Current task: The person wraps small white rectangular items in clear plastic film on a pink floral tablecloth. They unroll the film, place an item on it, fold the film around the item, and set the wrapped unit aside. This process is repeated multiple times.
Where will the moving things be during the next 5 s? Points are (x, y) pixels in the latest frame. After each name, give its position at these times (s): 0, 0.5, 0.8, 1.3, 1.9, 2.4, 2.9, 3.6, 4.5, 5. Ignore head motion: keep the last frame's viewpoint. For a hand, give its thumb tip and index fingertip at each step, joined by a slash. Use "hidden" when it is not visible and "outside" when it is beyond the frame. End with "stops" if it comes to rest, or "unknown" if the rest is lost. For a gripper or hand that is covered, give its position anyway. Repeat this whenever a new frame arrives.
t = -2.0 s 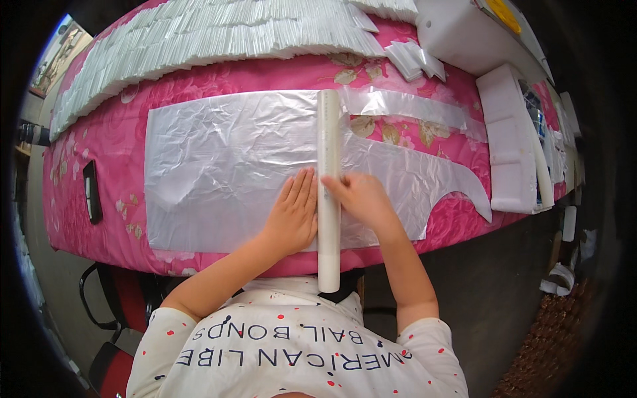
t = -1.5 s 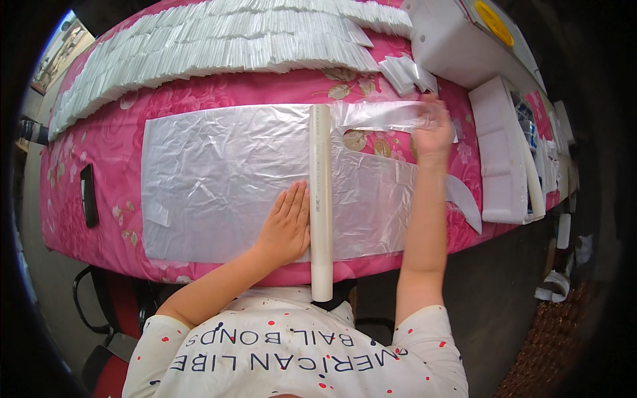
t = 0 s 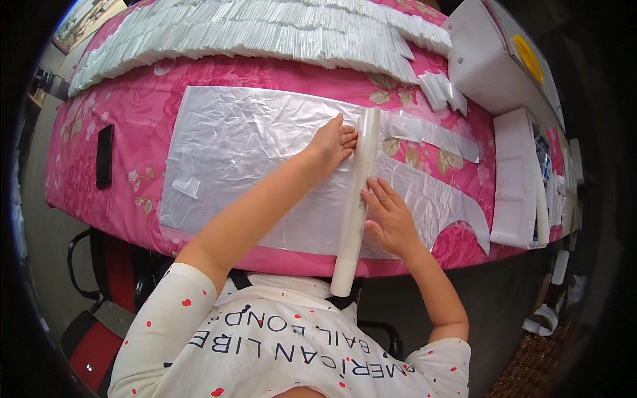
white plastic pipe: (357, 201) (258, 181) (206, 175) (190, 169) (241, 205) (244, 224) (247, 248) (286, 200) (341, 147) (300, 204)
translucent plastic apron sheet: (274, 169) (232, 173) (203, 168) (190, 162) (242, 199) (246, 213) (315, 158) (302, 162) (291, 172) (288, 183)
left hand: (344, 116)/(356, 131) (186, 173)/(194, 161) (166, 241)/(164, 225) (187, 248)/(200, 231) (230, 256)/(238, 251) (226, 282)/(239, 276) (202, 310)/(214, 301) (271, 245)/(282, 212) (288, 279)/(299, 240) (279, 277)/(291, 244)
right hand: (364, 222)/(365, 191) (220, 248)/(205, 218) (215, 203)/(199, 177) (178, 144)/(196, 125) (251, 128)/(261, 126) (279, 136)/(281, 141) (359, 92)/(360, 96) (323, 97)/(325, 102) (347, 154)/(347, 133) (310, 215)/(298, 195)

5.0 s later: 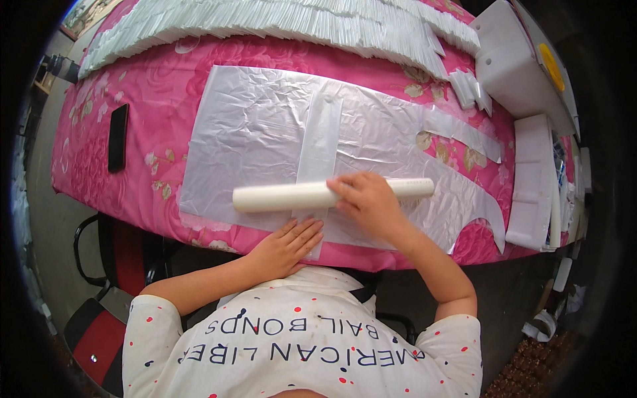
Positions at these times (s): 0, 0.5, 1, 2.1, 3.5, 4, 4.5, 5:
white plastic pipe: (333, 194) (339, 107) (339, 107) (326, 97) (323, 117) stops
translucent plastic apron sheet: (317, 171) (316, 181) (319, 187) (318, 182) (320, 161) (320, 173) (312, 189) (311, 186)
left hand: (303, 267)/(319, 234) (291, 255)/(302, 243) (290, 265)/(308, 222) (301, 260)/(325, 249) (308, 200)/(317, 178) (303, 215)/(315, 199) (301, 222)/(298, 195) (302, 195)/(283, 161)
right hand: (343, 206)/(332, 184) (345, 138)/(331, 114) (330, 212)/(318, 198) (358, 104)/(347, 79) (337, 180)/(339, 159) (342, 191)/(324, 182) (331, 201)/(332, 203) (327, 189)/(334, 196)

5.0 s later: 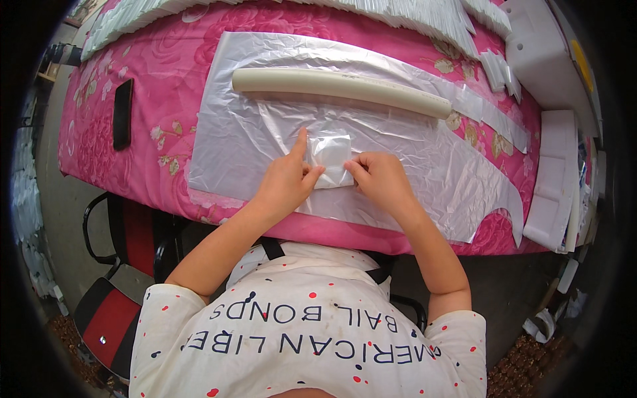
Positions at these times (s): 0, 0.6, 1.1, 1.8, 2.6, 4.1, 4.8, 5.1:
white plastic pipe: (344, 86) (344, 86) (344, 86) (344, 86) (344, 86) (400, 168) (415, 173) (408, 173)
translucent plastic apron sheet: (330, 161) (336, 158) (327, 161) (286, 218) (521, 118) (531, 111) stops
translucent plastic apron sheet: (333, 121) (333, 121) (333, 121) (333, 121) (333, 121) (398, 156) (351, 149) (352, 137)
left hand: (321, 171)/(301, 133) (357, 201)/(334, 135) (321, 196)/(287, 141) (274, 232)/(276, 214) (285, 212)/(291, 189) (405, 244)/(418, 202) (246, 137)/(249, 129) (287, 129)/(299, 97)
right hand: (348, 165)/(354, 172) (347, 158)/(355, 177) (317, 162)/(319, 127) (303, 215)/(301, 205) (529, 119)/(531, 121) (511, 216)/(513, 217) (389, 235)/(412, 227) (377, 242)/(396, 239)

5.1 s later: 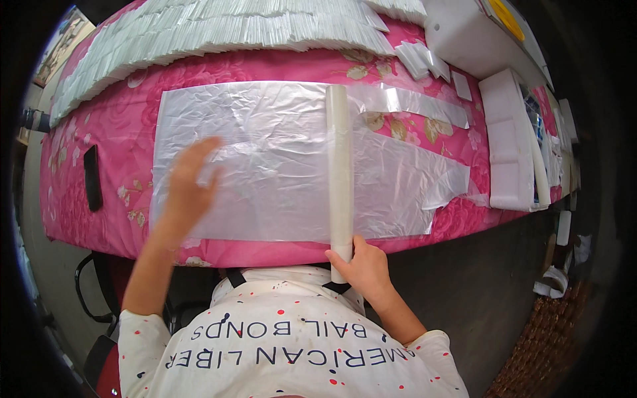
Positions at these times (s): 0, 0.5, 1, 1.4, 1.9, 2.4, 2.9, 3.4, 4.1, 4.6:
white plastic pipe: (340, 182) (345, 183) (345, 183) (345, 183) (345, 183) (345, 183) (349, 183) (345, 184) (263, 192) (198, 185)
translucent plastic apron sheet: (274, 164) (266, 162) (263, 163) (260, 163) (263, 161) (261, 158) (253, 162) (257, 161) (218, 183) (190, 181)
left hand: (217, 172)/(218, 142) (331, 200)/(330, 164) stops
right hand: (328, 254)/(350, 246) (342, 219)/(356, 220) (439, 91)/(430, 82) (497, 101)/(488, 86) (510, 97)/(509, 85) (188, 136)/(173, 110) (161, 221)/(148, 184) (348, 217)/(343, 193) (226, 256)/(204, 233) (193, 201)/(176, 176)

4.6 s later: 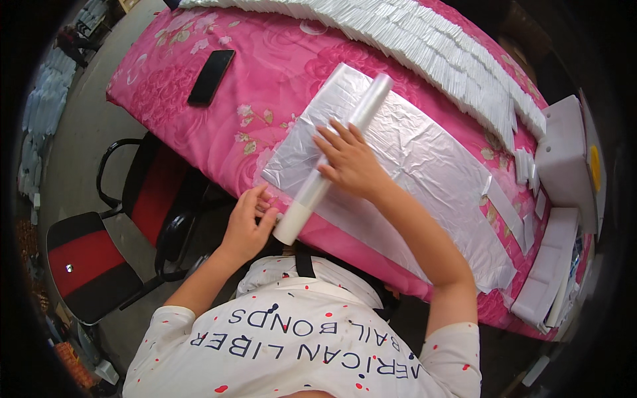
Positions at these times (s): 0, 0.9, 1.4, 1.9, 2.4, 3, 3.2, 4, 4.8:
white plastic pipe: (333, 157) (356, 166) (339, 210) (337, 209) (295, 262) (384, 205) (384, 205) (463, 189) (435, 141)
translucent plastic apron sheet: (328, 149) (364, 158) (354, 201) (352, 200) (423, 187) (399, 175) (404, 178) (390, 185) (379, 199)
left hand: (277, 213)/(265, 187) (325, 208)/(326, 208) (297, 244)/(303, 257) (295, 241)/(301, 255) (243, 278)/(251, 278) (346, 253)/(379, 229) (347, 269)/(374, 235) (345, 267)/(374, 235) (337, 258)/(349, 250)
right hand: (320, 167)/(318, 136) (359, 139)/(369, 137) (428, 147)/(421, 149) (406, 158)/(402, 161) (482, 151)/(479, 152) (442, 131)/(441, 133) (449, 127)/(448, 126) (459, 198)/(470, 184) (416, 168)/(411, 147)

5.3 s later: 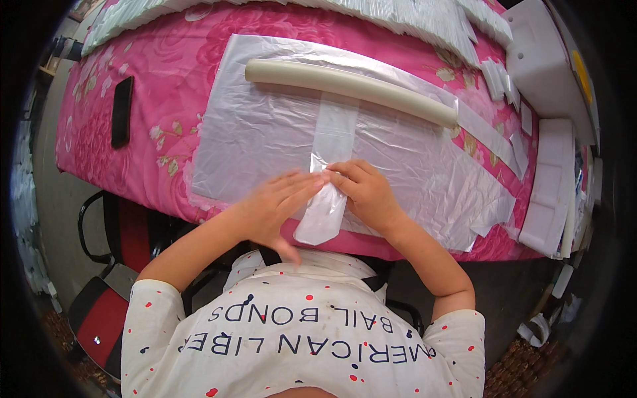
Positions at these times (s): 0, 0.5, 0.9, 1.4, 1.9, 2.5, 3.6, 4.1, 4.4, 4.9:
translucent plastic apron sheet: (330, 164) (336, 154) (338, 130) (339, 129) (331, 182) (333, 156) (262, 239) (431, 164) (545, 120) (543, 119)
stack of translucent plastic sheets: (363, 144) (363, 144) (363, 144) (363, 144) (363, 144) (363, 144) (330, 170) (378, 171) (376, 174) (369, 171)
left hand: (308, 223)/(324, 194) (308, 182)/(318, 160) (325, 185)/(333, 146) (318, 163)/(335, 135) (303, 215)/(324, 192) (318, 163)/(317, 117) (251, 245)/(262, 212) (311, 238)/(328, 182) (296, 201)/(308, 159) (342, 182)/(357, 135)
right hand: (343, 190)/(329, 173) (348, 179)/(346, 172) (343, 150)/(348, 162) (359, 154)/(342, 131) (345, 203)/(335, 192) (345, 160)/(352, 177) (332, 198)/(342, 165) (410, 179)/(414, 171) (546, 126)/(550, 120) (385, 124)/(388, 92)

